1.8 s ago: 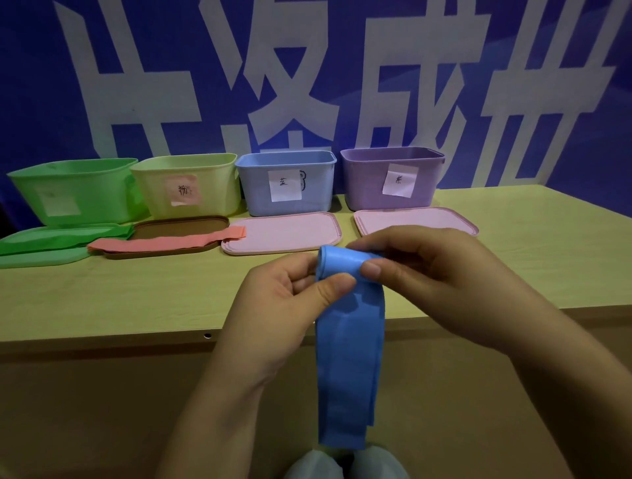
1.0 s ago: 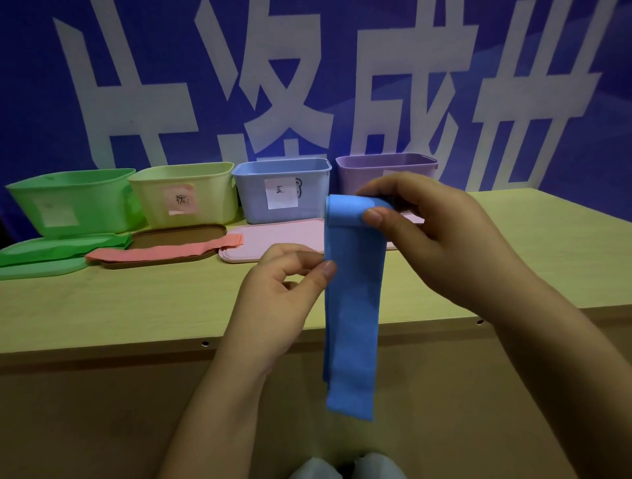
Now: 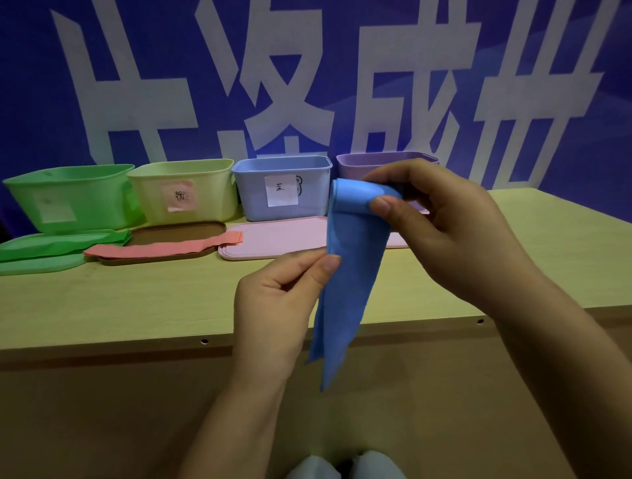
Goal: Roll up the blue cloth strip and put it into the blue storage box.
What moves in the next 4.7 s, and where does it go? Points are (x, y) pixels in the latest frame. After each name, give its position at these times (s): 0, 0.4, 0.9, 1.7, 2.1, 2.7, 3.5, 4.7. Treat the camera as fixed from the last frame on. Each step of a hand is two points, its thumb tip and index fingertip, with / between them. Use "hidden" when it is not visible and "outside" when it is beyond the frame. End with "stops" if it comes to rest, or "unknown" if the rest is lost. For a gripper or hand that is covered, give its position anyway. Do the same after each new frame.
blue cloth strip: (354, 259) (356, 279) (354, 321) (353, 312) (346, 318) (348, 309) (352, 297) (341, 325)
left hand: (338, 262)/(346, 250) (335, 263)/(329, 243) (346, 253)/(360, 246) (336, 262)/(355, 249) (348, 259)/(362, 243) (351, 286)/(346, 236) (348, 269)/(354, 244) (352, 294)/(353, 254)
right hand: (367, 193)/(361, 176) (365, 197)/(359, 182) (358, 229)/(349, 207) (355, 242)/(350, 225) (347, 265)/(344, 248) (363, 253)/(347, 232) (365, 242)/(355, 218) (350, 265)/(339, 252)

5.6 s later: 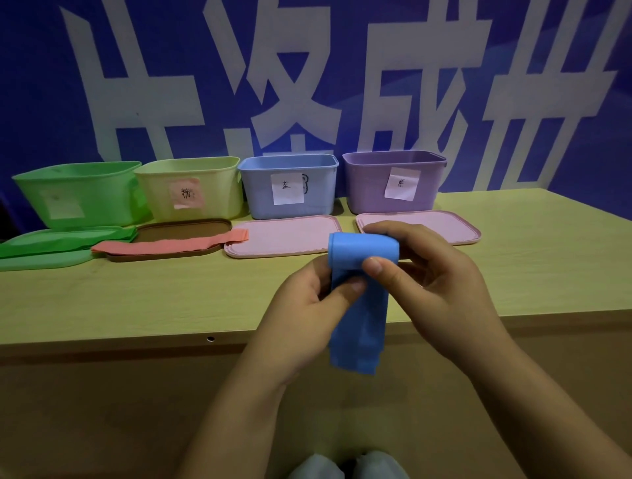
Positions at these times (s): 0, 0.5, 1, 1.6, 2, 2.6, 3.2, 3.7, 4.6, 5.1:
blue cloth strip: (363, 294) (364, 319) (366, 317) (363, 324) (370, 300) (371, 305) (369, 313) (359, 323) (365, 324) (370, 326)
left hand: (365, 276)/(373, 256) (362, 280)/(371, 262) (370, 276)/(372, 278) (367, 304)/(368, 274) (343, 292)/(365, 287) (360, 289)/(373, 275) (366, 292)/(381, 286) (385, 287)/(372, 295) (387, 310)/(377, 304) (383, 310)/(380, 299)
right hand: (373, 260)/(364, 224) (375, 260)/(368, 227) (365, 285)/(361, 249) (376, 287)/(351, 257) (398, 260)/(377, 232) (392, 267)/(372, 234) (388, 270)/(379, 240) (378, 303)/(370, 275) (380, 298)/(371, 248) (384, 289)/(376, 251)

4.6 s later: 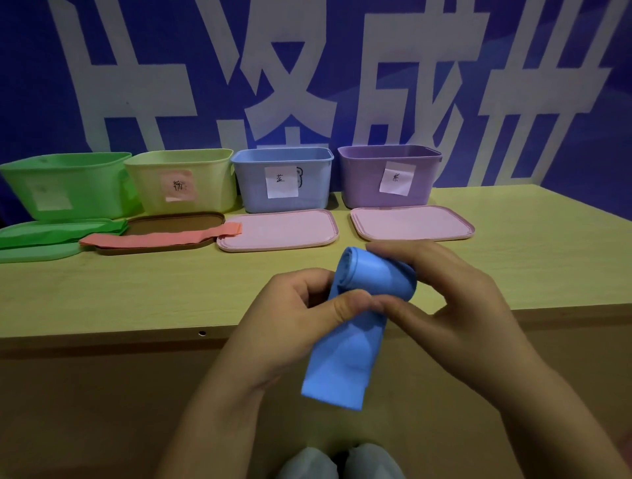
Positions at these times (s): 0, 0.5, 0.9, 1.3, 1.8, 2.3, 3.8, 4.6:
blue cloth strip: (357, 318) (362, 320) (365, 308) (360, 310) (367, 291) (356, 283) (368, 276) (363, 283)
left hand: (380, 304)/(370, 298) (376, 304)/(373, 294) (389, 320)/(376, 294) (374, 327)/(372, 276) (356, 310)/(368, 284) (348, 301)/(367, 279) (365, 301)/(371, 273) (375, 315)/(364, 261)
right hand: (373, 291)/(364, 242) (377, 283)/(369, 245) (370, 299)/(365, 263) (385, 304)/(356, 265) (389, 284)/(375, 243) (368, 280)/(370, 236) (367, 281)/(363, 245) (388, 289)/(366, 246)

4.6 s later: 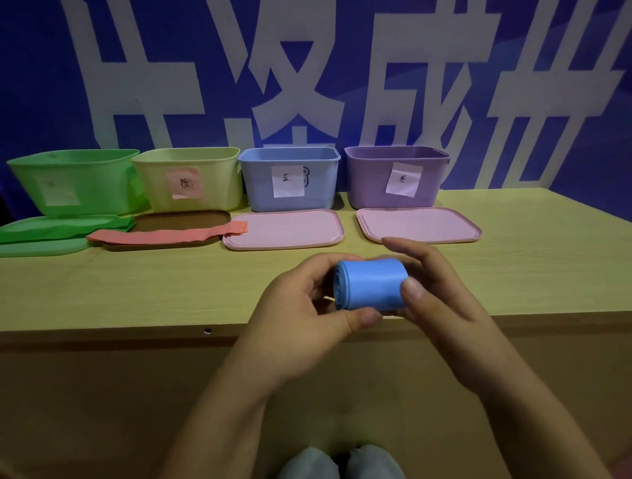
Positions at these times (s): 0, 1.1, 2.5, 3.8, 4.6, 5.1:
blue cloth strip: (371, 284) (388, 295) (359, 285) (297, 122) (296, 187) hidden
left hand: (383, 317)/(372, 262) (401, 298)/(395, 265) (364, 254)/(352, 274) (296, 130)/(292, 120) (295, 191)/(294, 189) (259, 135)/(262, 127)
right hand: (398, 292)/(375, 247) (401, 310)/(390, 260) (375, 264)/(374, 286) (292, 121)/(294, 113) (297, 189)/(297, 186) (272, 129)/(271, 130)

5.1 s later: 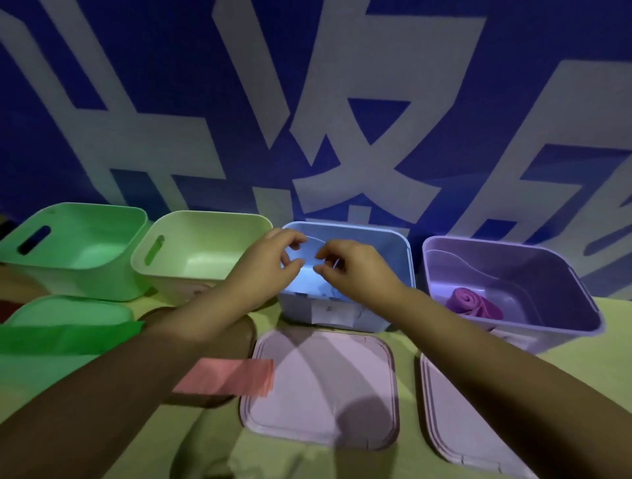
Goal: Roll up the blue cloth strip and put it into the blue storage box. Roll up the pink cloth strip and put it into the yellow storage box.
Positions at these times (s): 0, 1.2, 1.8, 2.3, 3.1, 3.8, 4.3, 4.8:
pink cloth strip: (212, 376) (181, 374) outside outside outside outside outside outside
left hand: (299, 260)/(304, 241) (177, 389)/(181, 374) outside outside outside outside outside outside
right hand: (318, 265)/(317, 255) (204, 397)/(197, 394) outside outside unknown

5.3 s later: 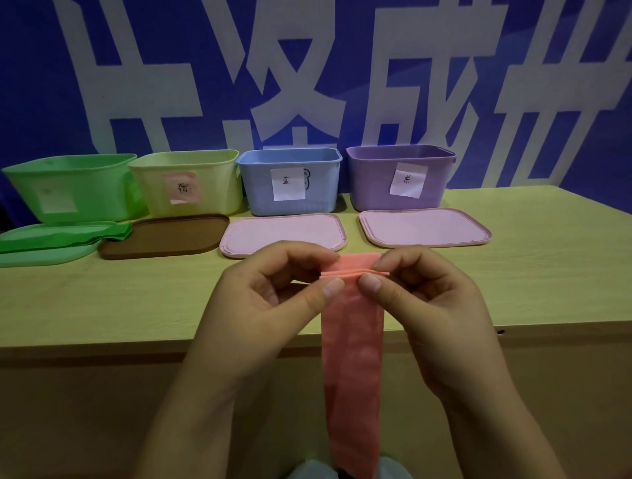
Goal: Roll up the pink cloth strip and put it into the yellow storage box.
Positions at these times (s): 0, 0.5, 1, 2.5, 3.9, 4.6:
pink cloth strip: (353, 363) (345, 347) (341, 378) (332, 383) (334, 393) (350, 393)
left hand: (339, 288)/(346, 260) (345, 292)/(347, 259) (332, 288)/(340, 265) (323, 306)/(335, 293) (337, 304)/(343, 257) (347, 306)/(347, 277)
right hand: (363, 290)/(372, 277) (354, 283)/(367, 274) (354, 291)/(369, 269) (349, 307)/(360, 302) (351, 295)/(339, 292) (373, 300)/(350, 293)

